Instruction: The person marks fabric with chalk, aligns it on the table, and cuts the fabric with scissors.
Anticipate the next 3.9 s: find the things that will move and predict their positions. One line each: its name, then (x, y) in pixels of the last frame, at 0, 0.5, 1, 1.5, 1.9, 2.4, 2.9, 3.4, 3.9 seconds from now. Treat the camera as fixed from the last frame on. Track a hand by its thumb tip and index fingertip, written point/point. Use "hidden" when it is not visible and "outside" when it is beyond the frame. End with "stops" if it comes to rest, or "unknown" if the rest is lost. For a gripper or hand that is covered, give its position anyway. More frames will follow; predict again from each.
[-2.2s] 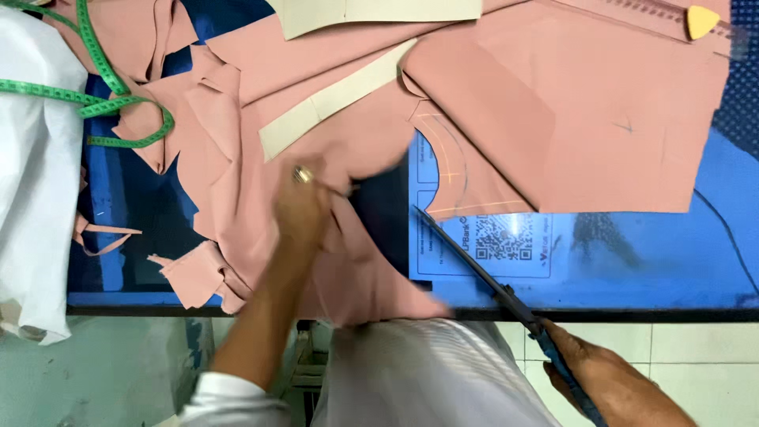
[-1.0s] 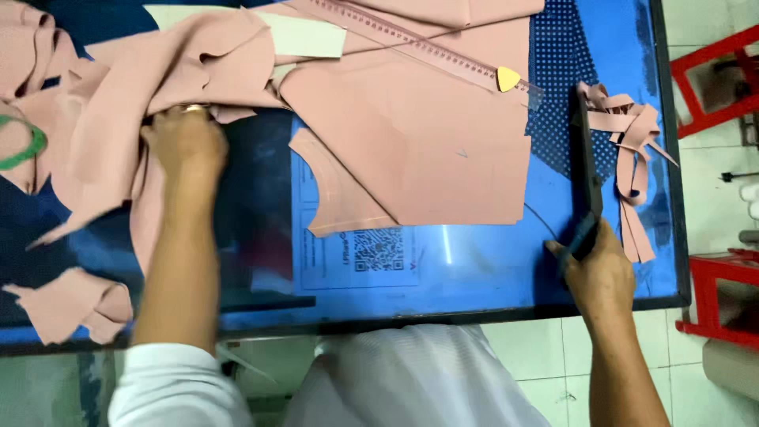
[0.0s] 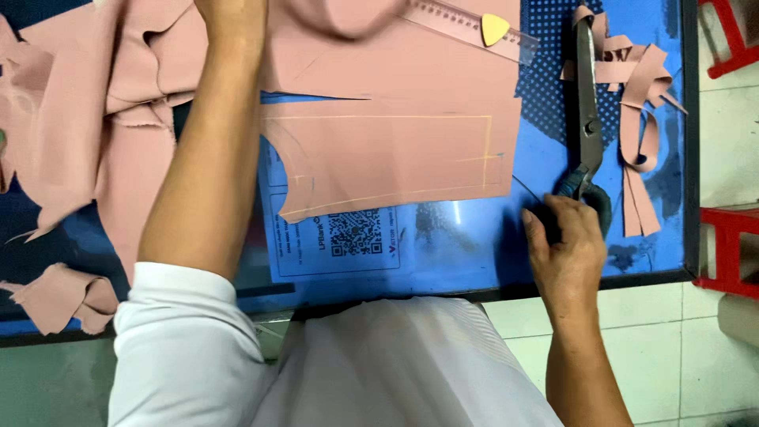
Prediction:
chalk-marked pink fabric piece with curved end: (391, 154) (397, 154) (371, 174) (298, 192) (279, 188) (287, 183) (336, 213) (298, 231) (292, 232)
large crumpled pink fabric offcut: (101, 119) (101, 119) (101, 119) (101, 119) (101, 119) (80, 158) (40, 165) stops
large folded pink fabric panel: (385, 42) (368, 72) stops
left hand: (313, 49)/(316, 54) (318, 136)/(315, 117) (300, 170)/(291, 166) (340, 265)/(299, 219) (272, 247)/(276, 253) (197, 215)/(153, 190) (187, 200)/(172, 199) (193, 242)/(180, 243) (188, 243)/(170, 239)
right hand: (525, 210)/(547, 193) (498, 174)/(523, 168) (468, 167)/(479, 134) (219, 110)/(198, 109) (373, 115)/(361, 106) (377, 244)/(392, 234) (435, 259)/(456, 231) (401, 265)/(411, 236) (397, 259)/(408, 243)

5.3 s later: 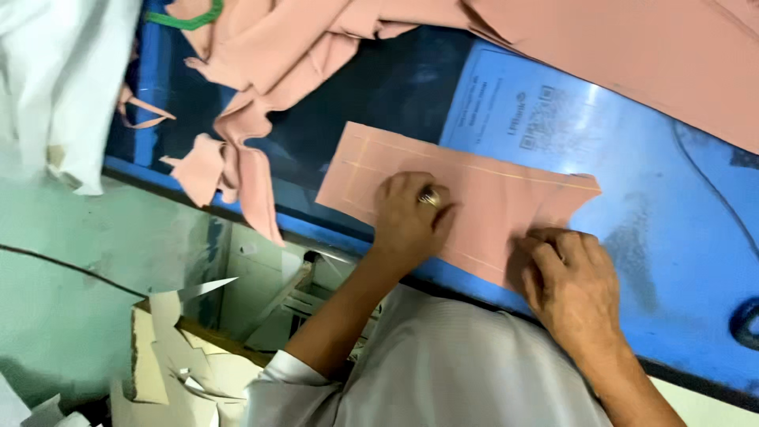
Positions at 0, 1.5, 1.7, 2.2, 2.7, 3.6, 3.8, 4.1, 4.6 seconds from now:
large tailor's scissors with blue handles: (747, 323) outside outside outside (698, 386) (637, 375) (631, 372) (625, 367) (613, 374)
chalk-marked pink fabric piece with curved end: (463, 204) (439, 196) (442, 198) (444, 200) (445, 199) (448, 200) (446, 200) (448, 200) (452, 196)
left hand: (457, 213)/(446, 203) (497, 240)/(495, 232) (525, 269)/(517, 272) (534, 294)/(524, 295) (536, 301)/(546, 315) (563, 292)/(562, 299) stops
right hand: (524, 260)/(524, 252) outside outside outside outside outside outside outside outside

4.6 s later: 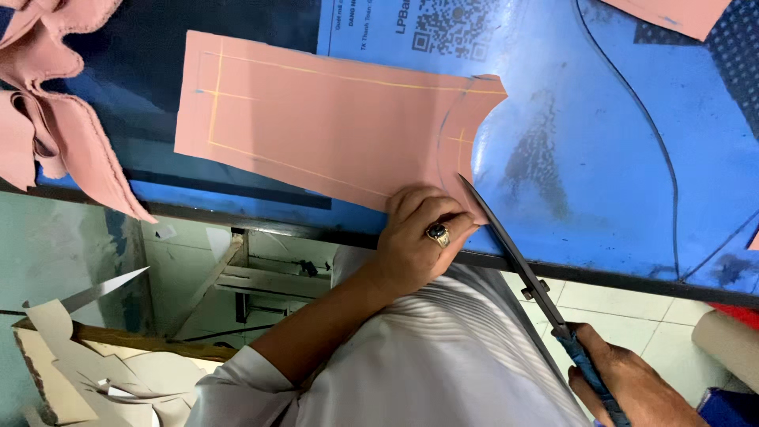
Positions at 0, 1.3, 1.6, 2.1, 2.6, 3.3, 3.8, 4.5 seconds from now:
large tailor's scissors with blue handles: (535, 288) (491, 292) (473, 292) (458, 279) (434, 281) (412, 260) (396, 235) (382, 196)
chalk-marked pink fabric piece with curved end: (338, 122) (339, 122) (334, 117) (333, 117) (327, 98) (337, 119) (328, 119) (322, 128)
left hand: (476, 211)/(471, 221) (456, 208)/(454, 213) (452, 205)/(446, 211) (437, 201)/(433, 202) (415, 154)/(414, 150) (459, 84)/(492, 85) (452, 83)/(508, 78) (447, 89)/(487, 89)
right hand: (566, 367)/(568, 356) (492, 377)/(491, 364) (467, 376)/(463, 355) (433, 367)/(438, 352) (405, 362)/(403, 355) (361, 329)/(381, 293) (332, 293)/(335, 283) (302, 233)/(306, 235)

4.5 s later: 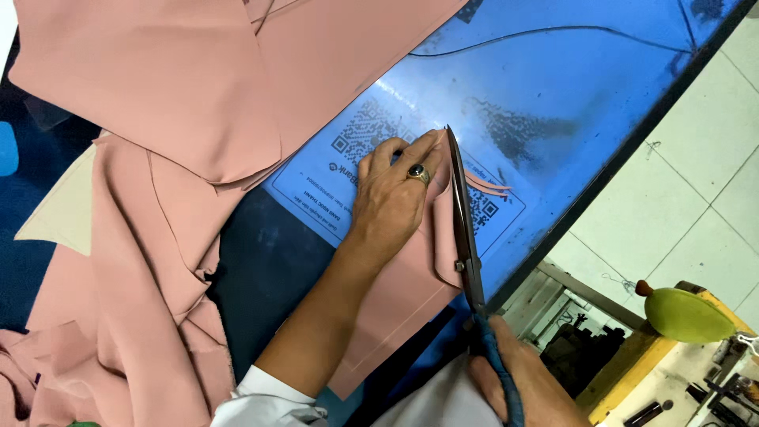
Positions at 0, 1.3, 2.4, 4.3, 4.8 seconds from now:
large tailor's scissors with blue handles: (470, 266) (615, 154) (590, 107) hidden hidden
chalk-marked pink fabric piece with curved end: (397, 285) (387, 277) (406, 281) (396, 264) (398, 261)
left hand: (422, 176)/(441, 148) (455, 198)/(436, 190) (467, 197)/(465, 197) (463, 179)/(465, 182) (466, 178)/(462, 177)
right hand: (467, 351)/(468, 347) (712, 209)/(672, 205) (721, 93)/(703, 98) unknown

